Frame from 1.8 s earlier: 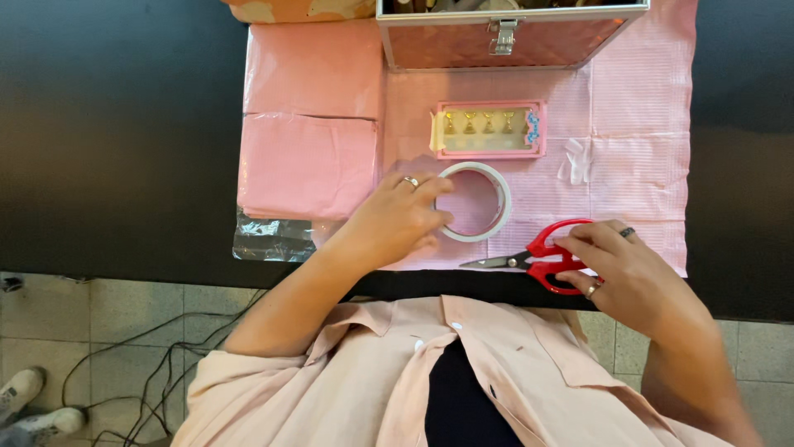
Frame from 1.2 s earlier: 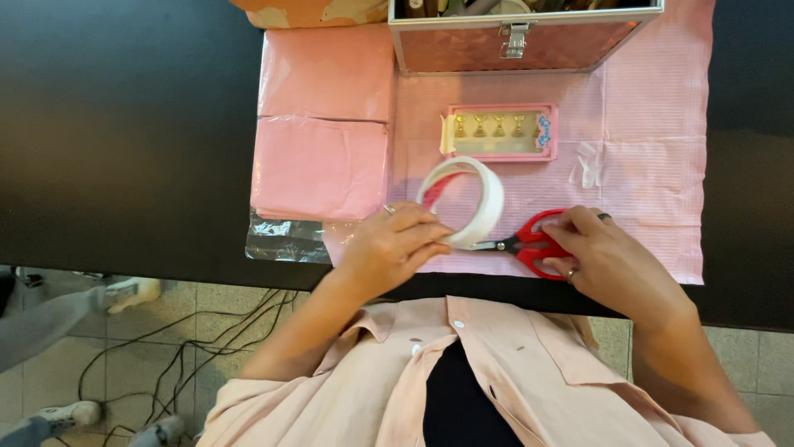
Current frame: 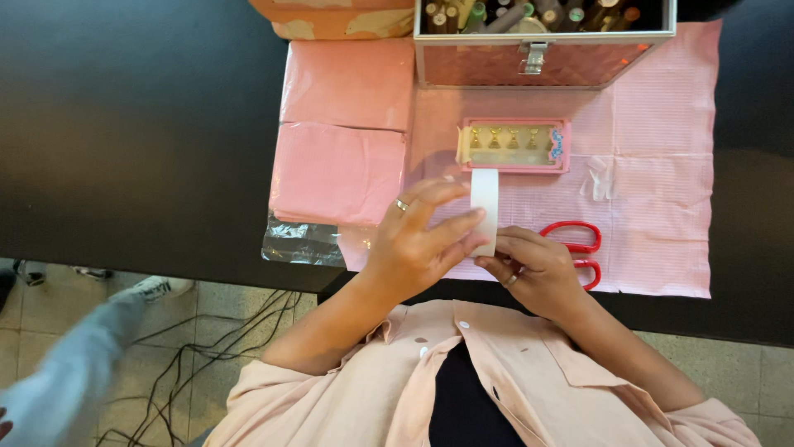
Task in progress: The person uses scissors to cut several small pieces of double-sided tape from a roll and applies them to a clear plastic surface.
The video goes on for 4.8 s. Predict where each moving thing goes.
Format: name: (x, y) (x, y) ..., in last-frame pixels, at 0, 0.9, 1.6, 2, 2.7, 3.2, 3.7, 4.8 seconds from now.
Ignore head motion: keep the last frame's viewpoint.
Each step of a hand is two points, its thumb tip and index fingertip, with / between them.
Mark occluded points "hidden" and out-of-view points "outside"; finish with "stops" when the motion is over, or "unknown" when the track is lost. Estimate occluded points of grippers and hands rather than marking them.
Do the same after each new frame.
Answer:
red-handled scissors: (561, 252) (529, 256) (565, 241) (562, 230) (549, 222) (533, 219) (539, 218) (540, 219)
white double-sided tape roll: (483, 214) (481, 217) (467, 223) (467, 231) (464, 230) (471, 232) (482, 238) (474, 236)
left hand: (485, 232)/(484, 214) (472, 227)/(481, 202) (465, 203)/(469, 198) (465, 203)/(472, 199) (462, 198)/(462, 194) (467, 199)/(469, 195) (478, 201)/(481, 204) (478, 204)/(482, 207)
right hand: (479, 256)/(481, 246) (557, 276)/(557, 246) (579, 268)/(574, 233) (580, 271)/(576, 225) (544, 269)/(573, 213) (538, 266)/(559, 213) (546, 250)/(554, 206) (546, 273)/(556, 213)

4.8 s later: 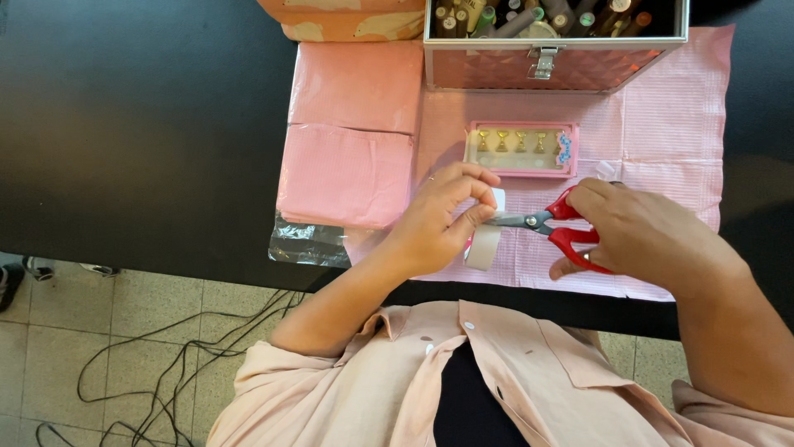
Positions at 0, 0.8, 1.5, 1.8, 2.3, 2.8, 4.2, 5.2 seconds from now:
red-handled scissors: (551, 225) (546, 227) (564, 221) (534, 241) (558, 224) (591, 213) (511, 260) (510, 259)
white double-sided tape roll: (483, 240) (479, 239) (417, 134) stops
small white tape piece: hidden (494, 199) (443, 132) (458, 182) (500, 238) (489, 217) (502, 205) (494, 213)
left hand: (487, 208)/(492, 211) (478, 233)/(428, 150) (401, 167)/(439, 142) (451, 191)/(450, 183) (486, 236)/(485, 190) (477, 218)/(478, 218) (494, 209)/(491, 207) (492, 214)/(484, 208)
right hand: (554, 277)/(565, 217) (541, 279)/(561, 218) (557, 238)/(550, 240) (506, 263)/(512, 241) (503, 245)/(520, 226) (560, 243)/(547, 212) (510, 310)/(479, 266) (515, 306)/(489, 282)

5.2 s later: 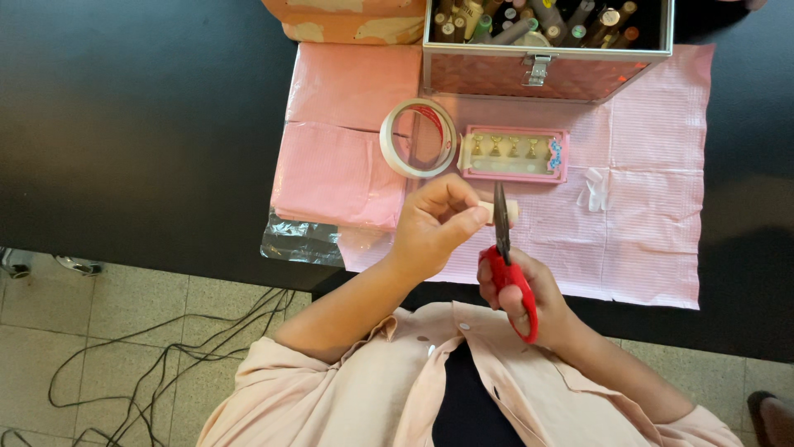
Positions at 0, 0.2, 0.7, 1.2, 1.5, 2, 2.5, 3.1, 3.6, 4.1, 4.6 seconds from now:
red-handled scissors: (505, 258) (504, 268) (511, 280) (533, 291) (560, 209) (568, 220) (545, 239) (501, 258) (501, 256) (498, 258) (510, 249)
small white tape piece: (490, 212) (464, 193) (500, 189) (436, 159) (450, 172) (474, 196) (431, 180) (441, 192) (442, 190) (447, 180) (451, 180)
small white tape piece: hidden (496, 222) (494, 230) (475, 188) (504, 237) (505, 244) (481, 206) (492, 212) (489, 212) (477, 215) hidden
left hand: (488, 213)/(481, 207) (469, 205)/(472, 193) (468, 186)/(501, 190) (462, 187)/(441, 162) (498, 251)/(485, 265) (492, 249)/(470, 199) (469, 208)/(433, 181) (483, 215)/(442, 192) (484, 215)/(445, 192) (463, 215)/(444, 182) (433, 186)/(446, 180)
right hand: (510, 303)/(483, 281) (536, 326)/(472, 285) (558, 343)/(482, 295) (601, 335)/(493, 287) (526, 244)/(520, 231) (505, 254)/(525, 232) (548, 283)/(505, 245) (495, 301)/(474, 271) (489, 284)/(480, 276) (479, 276)/(483, 273) (481, 275)/(520, 250)

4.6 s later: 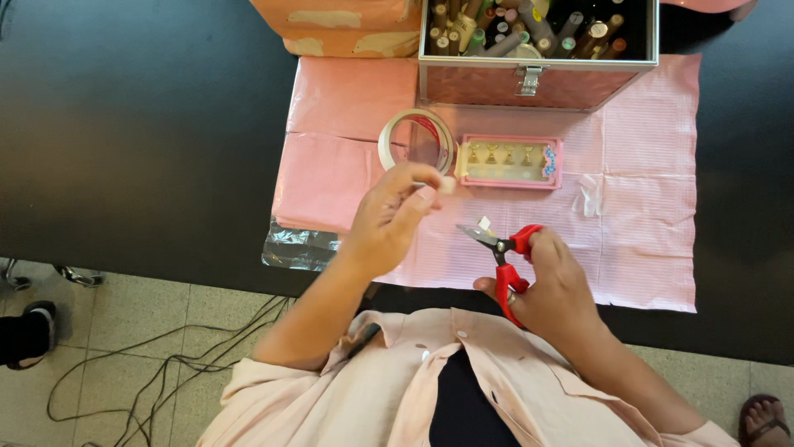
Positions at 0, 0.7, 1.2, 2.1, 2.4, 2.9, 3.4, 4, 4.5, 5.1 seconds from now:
red-handled scissors: (506, 253) (495, 261) (492, 260) (608, 212) (581, 226) (557, 236) (530, 263) (508, 263) stops
small white tape piece: (447, 185) (475, 173) (471, 159) (520, 219) (516, 231) (508, 245) (489, 204) (492, 215) (490, 216) (415, 122)
small white tape piece: hidden hidden hidden (517, 247) (505, 233) (486, 211) (468, 189) (471, 195) (471, 194) (470, 185)
small white tape piece: (484, 223) (462, 239) (460, 239) hidden hidden hidden hidden hidden hidden (480, 236)
left hand: (429, 191)/(442, 185) (467, 232)/(470, 177) (454, 239)/(464, 162) (484, 286)/(511, 221) (490, 250)/(507, 224) (497, 248)/(494, 239) (475, 213)/(475, 211) (485, 222)/(480, 218) (485, 223)/(480, 218) (441, 221)/(412, 131)
right hand: (479, 279)/(517, 254) (483, 277)/(508, 256) (480, 280)/(506, 256) (536, 233)/(564, 213) (520, 246)/(547, 224) (509, 252)/(530, 232) (516, 303)/(502, 266) (498, 299)/(492, 280) (485, 283)/(495, 273) (489, 298)/(517, 257)

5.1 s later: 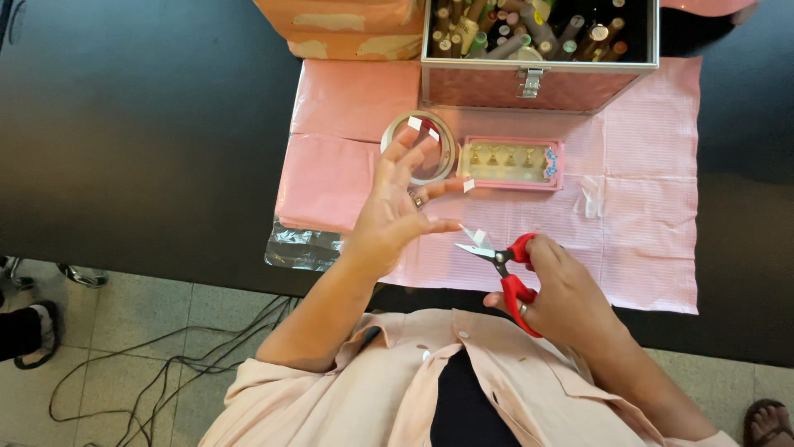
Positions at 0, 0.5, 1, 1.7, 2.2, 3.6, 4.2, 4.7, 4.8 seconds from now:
red-handled scissors: (509, 263) (497, 274) (496, 279) (447, 166) (441, 153) stops
small white tape piece: (414, 123) (457, 145) (420, 126) (351, 142) (368, 143) (472, 165) (474, 166) (468, 168) (468, 169)
small white tape piece: (433, 134) (432, 132) (432, 129) (371, 141) (384, 144) (492, 175) (494, 176) (486, 177) (486, 178)
small white tape piece: (469, 185) (468, 221) (461, 198) (398, 177) (406, 177) (499, 208) (501, 208) (494, 210) (494, 210)
small white tape piece: (479, 236) hidden hidden (402, 196) (408, 196) (495, 226) (497, 226) (490, 228) (490, 228)
left hand: (440, 221)/(412, 132) (459, 252)/(454, 153) (457, 227)/(418, 141) (369, 196)/(351, 148) (383, 194)/(366, 148) (465, 215)/(468, 169) (470, 216)/(468, 170) (462, 216)/(463, 176) (461, 217)/(462, 177)
right hand: (489, 298)/(516, 257) (483, 306)/(509, 269) (494, 315)/(502, 278) (443, 200)/(468, 173) (433, 188)/(463, 166) (581, 213)/(597, 211) (592, 217)/(598, 216) (604, 218)/(602, 208) (606, 211)/(603, 205)

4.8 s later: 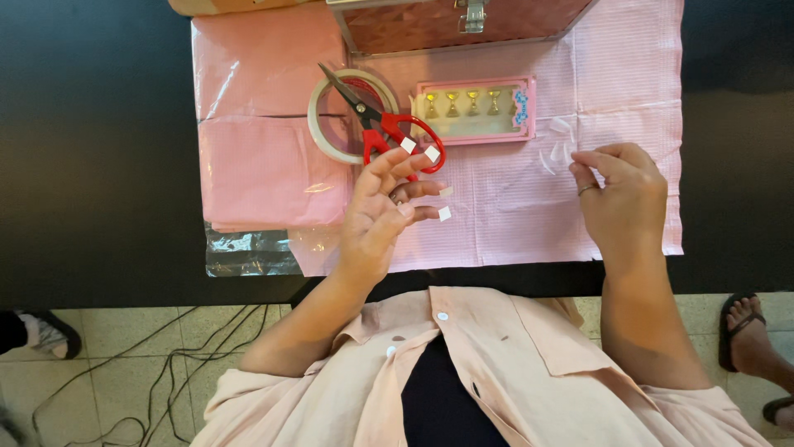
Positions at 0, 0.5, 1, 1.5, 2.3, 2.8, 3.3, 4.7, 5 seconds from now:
small white tape piece: (408, 145) (407, 145) (400, 142) (393, 143) (408, 152) (373, 146) (384, 151) (451, 187) (445, 173)
small white tape piece: (432, 153) (430, 153) (424, 150) (415, 152) (428, 159) (388, 143) (400, 153) (437, 129) (447, 124)
small white tape piece: (447, 191) (445, 190) (438, 188) (431, 190) (442, 195) (411, 176) (419, 188) hidden (452, 144)
small white tape piece: (444, 214) (443, 214) (437, 210) (430, 211) (443, 211) hidden hidden (497, 157) (460, 204)
clear plastic nail tip: (568, 154) (574, 154) (551, 170) (461, 207) (446, 218) (457, 204) (458, 199) hidden hidden
left hand: (409, 206)/(403, 155) (410, 205)/(405, 154) (404, 201)/(399, 152) (398, 205)/(389, 150) (414, 221)/(403, 158) (397, 216)/(369, 152) (408, 214)/(379, 159) (437, 207)/(447, 186) (426, 192)/(444, 177)
right hand: (580, 161)/(575, 155) (590, 161)/(580, 148) (556, 175)/(560, 162) (466, 211)/(466, 193) (453, 216)/(451, 211) (461, 228)/(471, 205) (457, 229)/(469, 199) (454, 203)/(504, 159) (460, 209)/(466, 206)

